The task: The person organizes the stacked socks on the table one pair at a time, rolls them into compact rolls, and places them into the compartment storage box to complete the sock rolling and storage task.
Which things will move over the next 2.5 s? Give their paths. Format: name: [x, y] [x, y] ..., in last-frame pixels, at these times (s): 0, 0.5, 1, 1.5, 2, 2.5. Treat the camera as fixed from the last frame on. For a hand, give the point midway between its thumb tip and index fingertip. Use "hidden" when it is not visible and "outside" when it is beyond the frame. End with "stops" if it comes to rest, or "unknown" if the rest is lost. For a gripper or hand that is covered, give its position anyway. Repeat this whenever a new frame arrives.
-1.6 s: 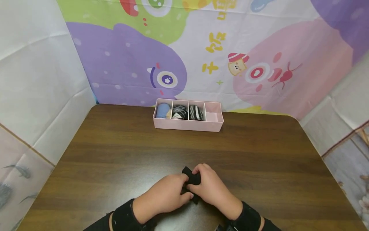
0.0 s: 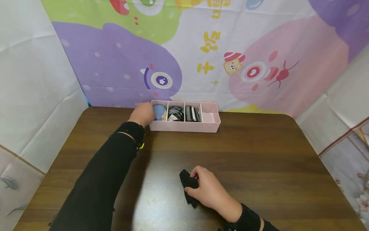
rolled black socks: [190, 185] [197, 167] [209, 113] [204, 110] [203, 111] hidden
right hand: [186, 180] [193, 162] [207, 111] [205, 112] [204, 111] unknown

